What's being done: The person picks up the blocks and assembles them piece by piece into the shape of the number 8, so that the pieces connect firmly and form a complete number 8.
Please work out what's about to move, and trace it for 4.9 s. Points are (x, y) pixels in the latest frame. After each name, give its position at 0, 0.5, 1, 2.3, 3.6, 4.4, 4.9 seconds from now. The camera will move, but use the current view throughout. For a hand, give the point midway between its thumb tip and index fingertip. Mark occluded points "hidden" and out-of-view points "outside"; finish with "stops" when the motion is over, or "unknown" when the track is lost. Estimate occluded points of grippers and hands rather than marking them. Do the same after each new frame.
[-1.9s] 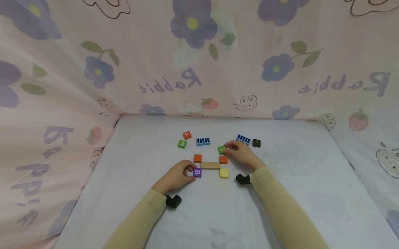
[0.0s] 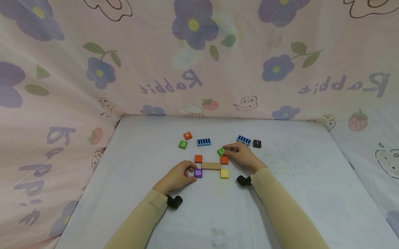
blue striped rectangular block: (204, 142) (204, 142) (204, 142) (204, 142) (213, 144) stops
right hand: (225, 151) (225, 151) (225, 151) (214, 139) (218, 145) stops

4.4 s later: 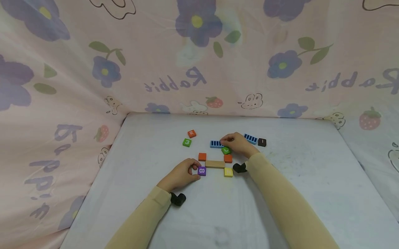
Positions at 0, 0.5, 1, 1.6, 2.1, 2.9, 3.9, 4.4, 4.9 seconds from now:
left hand: (202, 173) (202, 173) (202, 173) (202, 173) (202, 173) (202, 174) (201, 174) (189, 151) (188, 143)
right hand: (223, 143) (221, 143) (220, 144) (220, 144) (220, 144) (227, 144) (234, 157) stops

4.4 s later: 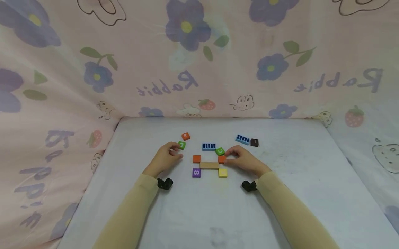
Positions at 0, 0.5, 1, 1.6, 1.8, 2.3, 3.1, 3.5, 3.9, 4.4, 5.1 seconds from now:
green square number block: (181, 145) (181, 145) (181, 145) (192, 144) (196, 145) (196, 147) (198, 149) stops
left hand: (183, 153) (183, 145) (183, 147) (194, 147) (197, 148) stops

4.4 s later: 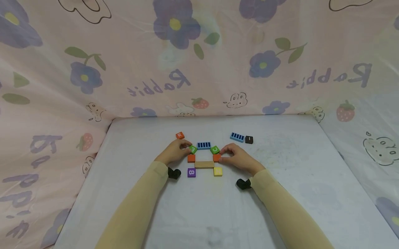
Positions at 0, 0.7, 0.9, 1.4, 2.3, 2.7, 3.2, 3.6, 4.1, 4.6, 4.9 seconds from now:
left hand: (193, 149) (193, 149) (193, 150) (194, 144) (205, 146) (204, 146) (190, 142) (181, 146) (178, 139) stops

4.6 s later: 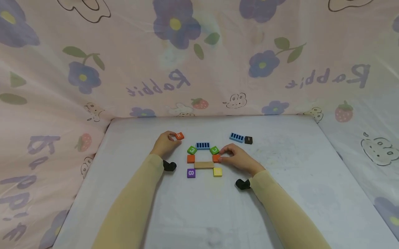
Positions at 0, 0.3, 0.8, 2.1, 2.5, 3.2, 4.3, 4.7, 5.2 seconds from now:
orange letter R block: (180, 136) (180, 136) (179, 136) (176, 155) (187, 172) (192, 185) (194, 183) stops
left hand: (179, 139) (179, 139) (179, 139) (176, 157) (186, 175) (191, 190) stops

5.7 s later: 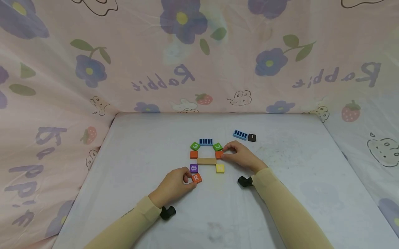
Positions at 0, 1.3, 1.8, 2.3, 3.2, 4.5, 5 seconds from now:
blue striped rectangular block: (240, 134) (240, 134) (240, 134) (240, 134) (240, 134) (241, 133) (227, 155)
left hand: (195, 183) (194, 183) (190, 173) (193, 171) stops

